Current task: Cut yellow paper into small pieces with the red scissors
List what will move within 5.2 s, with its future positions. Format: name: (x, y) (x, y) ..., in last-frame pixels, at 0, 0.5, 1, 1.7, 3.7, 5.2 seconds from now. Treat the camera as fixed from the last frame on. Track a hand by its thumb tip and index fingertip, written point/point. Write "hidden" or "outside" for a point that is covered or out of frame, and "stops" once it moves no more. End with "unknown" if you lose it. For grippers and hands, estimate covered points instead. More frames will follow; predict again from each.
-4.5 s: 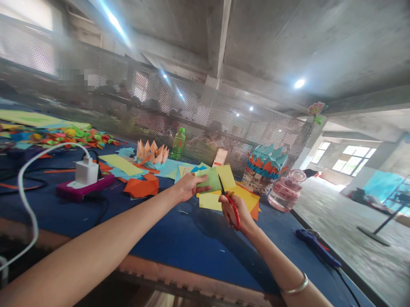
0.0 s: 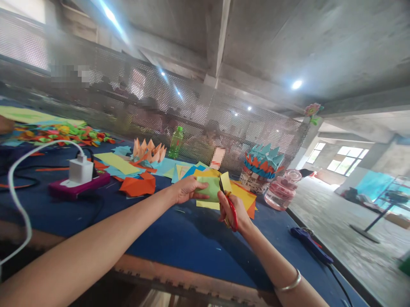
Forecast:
red scissors: (229, 204) (231, 204) (241, 209) (252, 213) (279, 229) (279, 229)
small yellow paper squares: (208, 188) (210, 192) (210, 192) (206, 185) (215, 194) (219, 197)
left hand: (213, 186)/(212, 183) (216, 189)/(215, 186) (215, 189)/(213, 185) (208, 183)/(205, 178) (200, 175)/(197, 175) (215, 185)/(216, 189)

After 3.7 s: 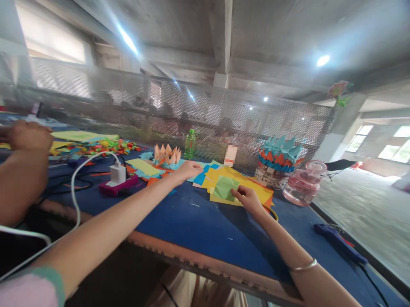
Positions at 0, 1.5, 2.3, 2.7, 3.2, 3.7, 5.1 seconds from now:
small yellow paper squares: (226, 188) (230, 192) (230, 193) (230, 192) (229, 193) (236, 186) (231, 195)
left hand: (211, 172)/(208, 172) (225, 181)/(226, 184) (228, 182)/(227, 187) (228, 181)/(227, 187) (226, 196)/(229, 194) (222, 186)/(219, 186) (228, 197)/(226, 192)
right hand: (232, 189)/(236, 197) (240, 187)/(241, 189) (241, 188)/(241, 191) (240, 188)/(240, 190) (240, 188)/(239, 190) (248, 183)/(246, 186) (240, 188)/(241, 190)

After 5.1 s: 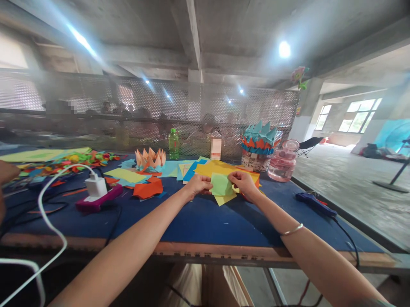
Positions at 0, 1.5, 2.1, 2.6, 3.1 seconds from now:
left hand: (218, 188)/(216, 184) (214, 184)/(209, 183) (211, 189)/(210, 187) (209, 187)/(207, 185) (202, 176)/(202, 176)

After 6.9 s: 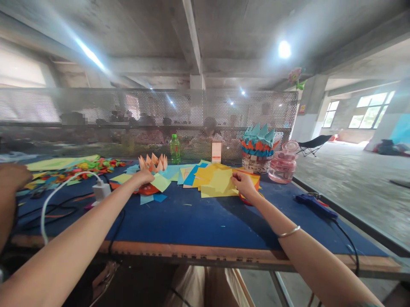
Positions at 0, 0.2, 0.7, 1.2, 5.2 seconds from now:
small yellow paper squares: (221, 180) (222, 180) (222, 181) (221, 181) (212, 185)

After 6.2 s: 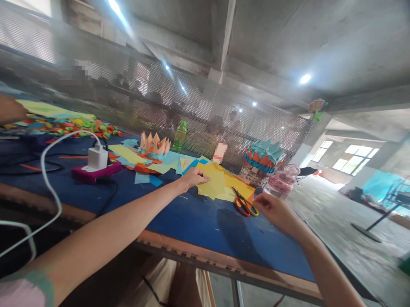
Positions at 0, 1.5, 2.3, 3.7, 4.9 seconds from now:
small yellow paper squares: (212, 184) (211, 188) (234, 179) hidden (236, 181)
long yellow paper strip: (219, 195) (219, 195) (219, 193) (210, 172) (210, 178)
left hand: (211, 181)/(209, 181) (212, 182)/(203, 185) (207, 186)/(204, 174) (192, 168)/(195, 163) (190, 173)/(195, 170)
right hand: (251, 202)/(252, 202) (217, 186)/(226, 192) (241, 184)/(238, 182) unknown

